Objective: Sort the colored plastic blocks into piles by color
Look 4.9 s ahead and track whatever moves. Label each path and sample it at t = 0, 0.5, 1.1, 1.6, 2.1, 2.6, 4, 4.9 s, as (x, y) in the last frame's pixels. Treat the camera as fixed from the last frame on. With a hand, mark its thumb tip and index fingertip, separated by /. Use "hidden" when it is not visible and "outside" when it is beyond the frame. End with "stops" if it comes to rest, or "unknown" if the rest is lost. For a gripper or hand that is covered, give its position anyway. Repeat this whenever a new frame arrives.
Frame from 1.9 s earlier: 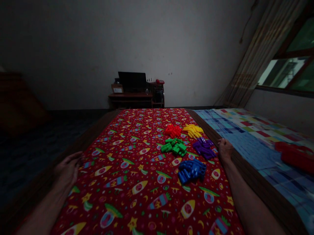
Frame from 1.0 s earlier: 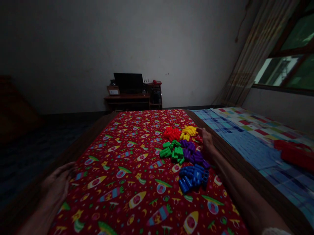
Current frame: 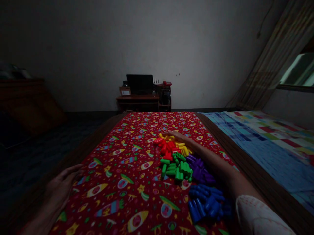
left hand: (82, 171)/(82, 167) (92, 164)/(96, 158) (163, 173)/(166, 159) (196, 226)/(196, 214) (154, 179)/(159, 169) (120, 187)/(120, 163) (124, 195)/(122, 163) (119, 150)/(117, 144)
right hand: (166, 130)/(161, 137) (200, 140)/(194, 143) (183, 151)/(175, 150) (180, 132)/(175, 137) (152, 138)/(148, 143) (163, 175)/(159, 154) (121, 171)/(116, 153) (123, 160)/(124, 161)

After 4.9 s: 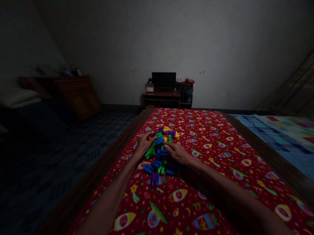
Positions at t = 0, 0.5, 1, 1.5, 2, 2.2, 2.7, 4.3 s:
left hand: (156, 137)/(153, 132) (150, 134)/(150, 132) (163, 122)/(163, 127) (154, 141)/(155, 133) (162, 169)/(158, 148) (161, 152)/(155, 136) (158, 132)/(162, 132) (207, 144)/(208, 146)
right hand: (165, 144)/(162, 146) (158, 129)/(158, 131) unknown

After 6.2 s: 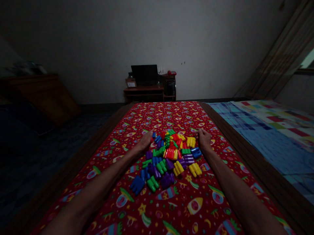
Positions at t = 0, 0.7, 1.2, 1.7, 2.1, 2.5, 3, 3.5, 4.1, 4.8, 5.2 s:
yellow plastic block: hidden hidden hidden hidden hidden hidden hidden (198, 129) (204, 124) stops
yellow plastic block: hidden hidden hidden hidden hidden hidden hidden (193, 148) (193, 148) (210, 126) (212, 128)
left hand: (153, 133)/(156, 130) (164, 174)/(170, 157) (199, 189)/(205, 182) (170, 189)/(181, 176) (169, 170)/(178, 161) (147, 142)/(150, 136) (134, 134)/(136, 131) (137, 136)/(141, 136) stops
right hand: (198, 129)/(195, 130) (199, 129)/(196, 130) (198, 128)/(196, 130) (193, 129)/(189, 130) (180, 131)/(174, 130) (180, 134)/(174, 134) (184, 137)/(182, 138) (199, 130)/(198, 132) (195, 135)/(196, 138) (209, 126)/(208, 122) (182, 133)/(177, 130)

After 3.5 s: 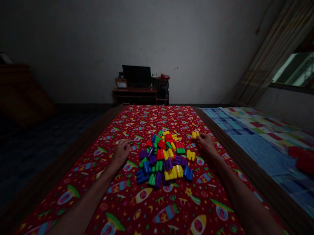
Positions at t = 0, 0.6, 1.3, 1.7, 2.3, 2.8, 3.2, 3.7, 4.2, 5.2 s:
yellow plastic block: (195, 135) (202, 131) (202, 131) (202, 131) hidden hidden hidden hidden hidden hidden
yellow plastic block: (191, 155) (191, 155) (207, 133) (209, 135) stops
yellow plastic block: (175, 138) (175, 138) (175, 138) (175, 137) (200, 132) (200, 134) (200, 134) (200, 134) (200, 134) hidden
yellow plastic block: (166, 133) (166, 133) (166, 133) (166, 133) (166, 133) (165, 133) (192, 130) hidden hidden hidden
yellow plastic block: hidden hidden hidden hidden (164, 138) (164, 138) (164, 138) (163, 138) (162, 139) (199, 133)
right hand: (197, 136)/(195, 138) (192, 142)/(194, 145) (205, 132)/(204, 128) (180, 140)/(173, 136) (202, 130)/(201, 128) (164, 133)/(165, 134) (191, 131)/(191, 128) (167, 136)/(166, 138) (166, 140)/(166, 141) (201, 129)/(200, 129)

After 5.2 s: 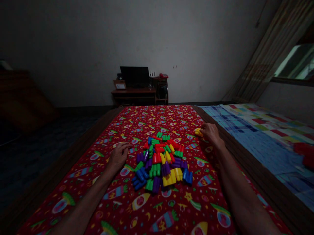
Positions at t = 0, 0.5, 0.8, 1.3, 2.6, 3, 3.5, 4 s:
yellow plastic block: (172, 148) (171, 146) (170, 144) (199, 134) hidden hidden hidden hidden
yellow plastic block: (168, 157) (168, 157) (168, 157) (168, 157) (168, 157) (166, 154) (189, 128) (192, 135)
left hand: (128, 148)/(132, 148) (128, 148)/(132, 148) (128, 148)/(132, 148) (128, 148)/(132, 148) (145, 151)/(147, 146) stops
right hand: (201, 129)/(200, 128) (169, 148)/(176, 150) (175, 144)/(178, 148) (204, 135)/(204, 137) (207, 132)/(206, 133) (171, 158)/(167, 154) (191, 126)/(191, 133) (192, 128)/(191, 127)

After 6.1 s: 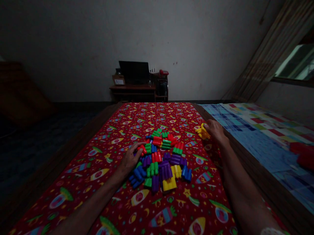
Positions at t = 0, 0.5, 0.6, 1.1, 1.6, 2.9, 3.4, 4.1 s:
yellow plastic block: hidden (159, 142) (160, 142) (182, 122) (198, 129) hidden hidden hidden
yellow plastic block: (177, 171) (177, 171) (177, 171) (177, 171) (177, 171) (191, 135) hidden hidden
right hand: (205, 125)/(206, 122) (159, 148)/(157, 141) (159, 148)/(156, 140) (183, 126)/(181, 122) (201, 126)/(199, 127) (191, 140)/(186, 132) (191, 138)/(189, 138) (175, 179)/(163, 173)

